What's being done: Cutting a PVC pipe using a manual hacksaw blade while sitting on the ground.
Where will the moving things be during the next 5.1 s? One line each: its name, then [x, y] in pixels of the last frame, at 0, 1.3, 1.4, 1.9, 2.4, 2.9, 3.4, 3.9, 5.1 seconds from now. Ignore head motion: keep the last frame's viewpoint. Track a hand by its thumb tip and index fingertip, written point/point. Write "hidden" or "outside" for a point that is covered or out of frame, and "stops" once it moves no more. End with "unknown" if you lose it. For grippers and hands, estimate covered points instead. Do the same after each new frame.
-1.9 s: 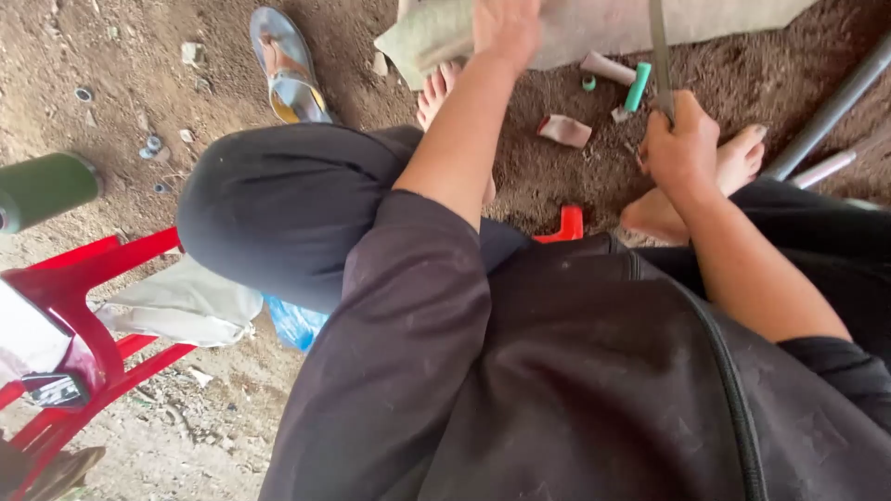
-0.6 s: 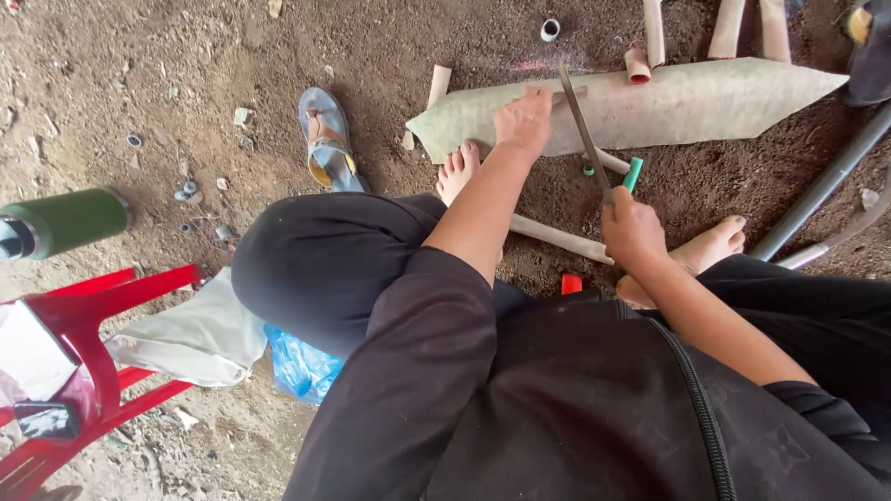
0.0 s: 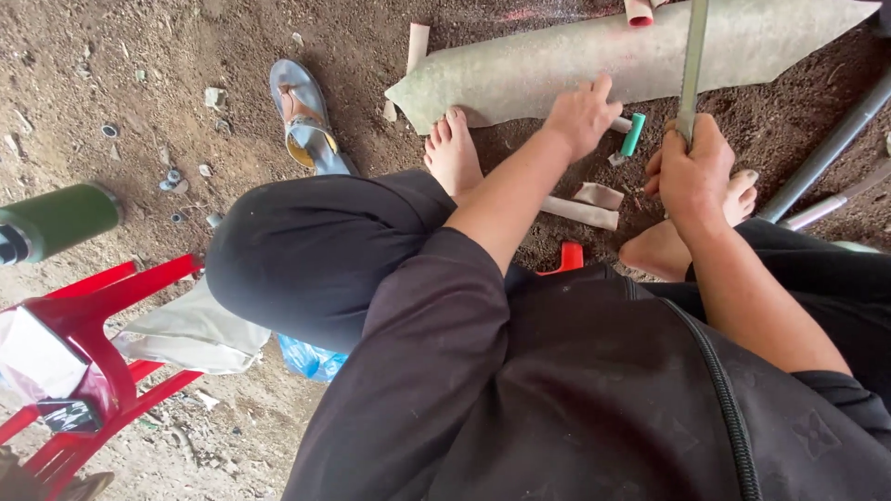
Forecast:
hacksaw blade: [693, 56] [604, 89] [604, 87] [578, 104] [607, 72] [610, 78] [637, 76] [626, 58] [627, 9]
long beige PVC pipe: [571, 210] [571, 210] [571, 210] [571, 210] [571, 210] [571, 210] [571, 210] [572, 194] [592, 187]
short narrow PVC pipe piece: [617, 124] [557, 45] [555, 53] [545, 64] [558, 190] stops
short wide pinkish PVC pipe piece: [416, 46] [416, 46] [416, 46] [416, 46] [417, 48] [448, 8] [552, 126] [538, 135] [538, 135]
left hand: [590, 114]/[599, 114] [549, 50]/[549, 44] [541, 62]/[542, 64] [539, 79]/[539, 67] [433, 56]/[405, 58] outside [543, 135]/[549, 117] [552, 164]/[553, 166] [578, 199]/[585, 173]
right hand: [673, 135]/[666, 130] [627, 178]/[619, 181] [624, 174]/[619, 180] [609, 177]/[613, 178] [626, 168]/[620, 166] [625, 172]/[620, 168] [642, 151]/[642, 148] [639, 135]/[642, 132] [631, 112]/[638, 116]

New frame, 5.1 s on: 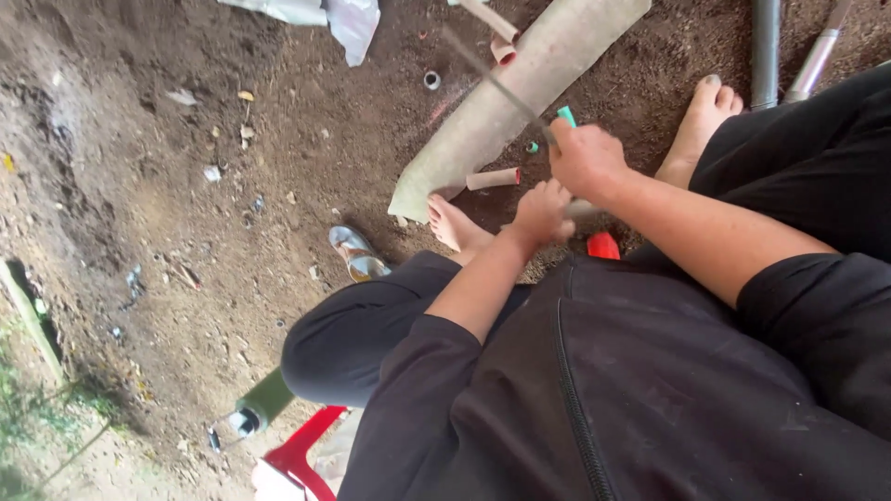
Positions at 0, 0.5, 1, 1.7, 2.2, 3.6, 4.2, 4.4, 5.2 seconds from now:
hacksaw blade: [498, 86] [521, 105] [479, 150] [498, 137] [513, 118] [503, 145] [497, 138] [499, 139] [505, 140]
long beige PVC pipe: [568, 212] [481, 148] [461, 157] [458, 177] [465, 156] [452, 170] [451, 169] [457, 166] [458, 168]
left hand: [570, 224]/[563, 201] [484, 163]/[477, 145] [467, 168]/[464, 158] [485, 155]/[484, 156] [482, 149]/[475, 142] [473, 142]/[473, 144] [471, 138]/[473, 145] [478, 143]/[479, 146] [478, 141]/[476, 144]
right hand: [552, 145]/[563, 143] [571, 171]/[569, 164] [537, 189]/[540, 181] [545, 180]/[556, 175] [562, 172]/[570, 164] [562, 185]/[559, 179] [563, 188]/[542, 165] [555, 184]/[558, 178] [569, 182]/[563, 180]

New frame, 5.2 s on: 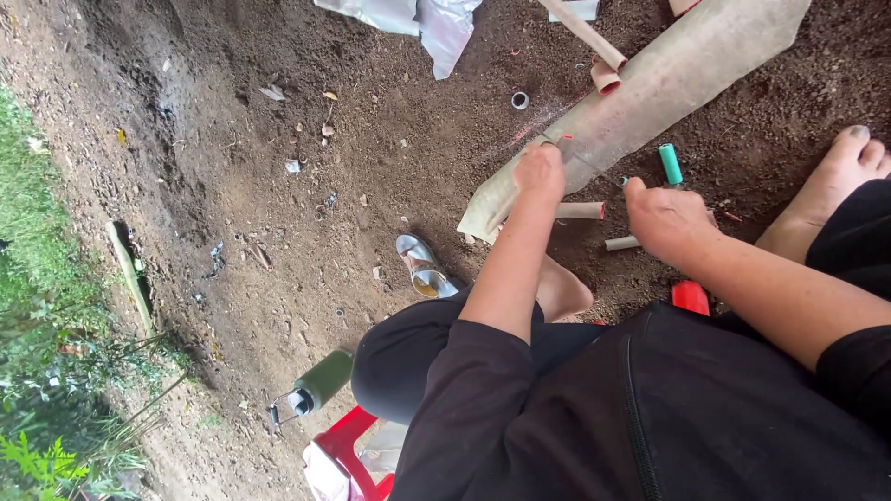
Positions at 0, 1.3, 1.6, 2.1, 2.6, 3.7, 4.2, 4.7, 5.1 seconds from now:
right hand: [650, 212]/[644, 209] [639, 206]/[635, 206] [640, 207]/[635, 206] [638, 210]/[635, 210] [633, 222]/[633, 215] stops

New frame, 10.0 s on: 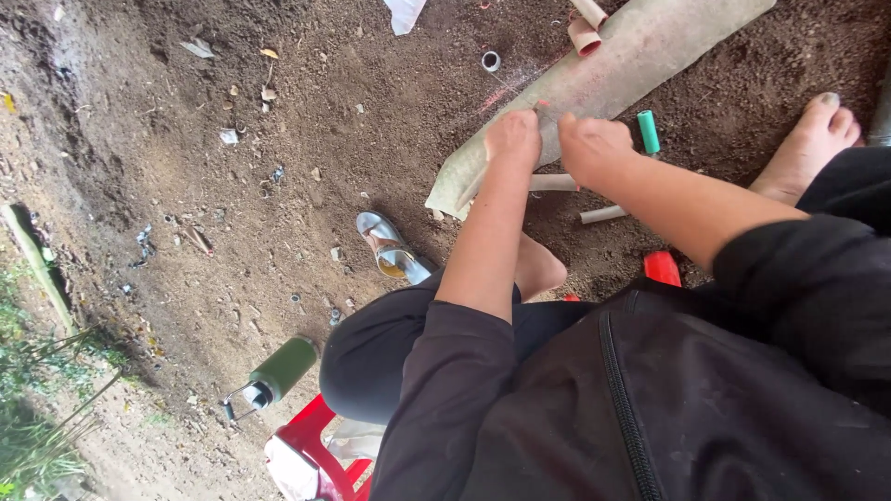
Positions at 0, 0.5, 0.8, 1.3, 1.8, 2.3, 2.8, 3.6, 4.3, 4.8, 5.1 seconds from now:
hacksaw blade: [526, 100] [521, 94] [573, 141] [586, 147] [580, 139] [535, 109] [532, 102] [576, 134] [569, 128] [559, 140] [560, 144]
long beige PVC pipe: [498, 156] [502, 158] [503, 163] [498, 167] [502, 166] [501, 167] [500, 162] [516, 170] [512, 178] [508, 183] [506, 183]
left hand: [523, 126]/[524, 132] [528, 135]/[529, 141] [530, 128]/[530, 137] [526, 132]/[526, 141] [524, 136]/[527, 144] [522, 135]/[525, 141] [525, 126]/[526, 139] [540, 149]/[532, 143] [537, 158]/[530, 145] [533, 162]/[530, 151] [535, 154]/[531, 150]
right hand: [575, 140]/[576, 139] [579, 148]/[584, 145] [627, 193]/[631, 191] [647, 197]/[651, 193] [646, 188]/[651, 180] [589, 142]/[596, 140] [576, 137]/[580, 132] [656, 181]/[662, 179] [639, 172]/[656, 168] [627, 181]/[650, 183] [624, 182]/[646, 185]

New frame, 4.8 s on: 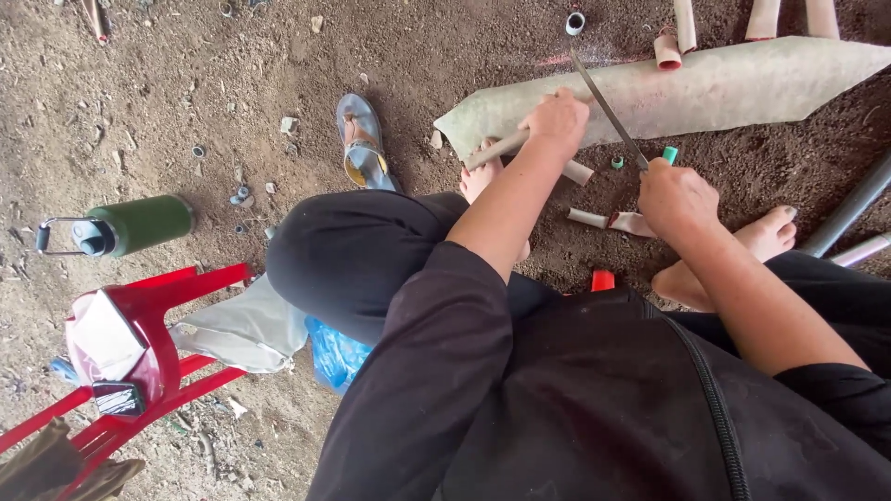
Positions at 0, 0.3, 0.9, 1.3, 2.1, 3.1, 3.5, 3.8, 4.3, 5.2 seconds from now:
hacksaw blade: [608, 111] [606, 115] [604, 115] [607, 114] [589, 83] [605, 113] [600, 110] [589, 96] [609, 91] [601, 104]
left hand: [563, 124]/[564, 112] [569, 117]/[564, 112] [573, 114]/[570, 116] [568, 117]/[567, 121] [577, 110]/[572, 111] stops
right hand: [647, 178]/[662, 190] [644, 179]/[657, 190] [647, 189]/[652, 189] [642, 185]/[647, 182] [617, 138]/[619, 140] [641, 176]/[641, 181] [624, 167]/[629, 165] [613, 159]/[618, 162] [645, 163]/[649, 168] [630, 165]/[629, 166]

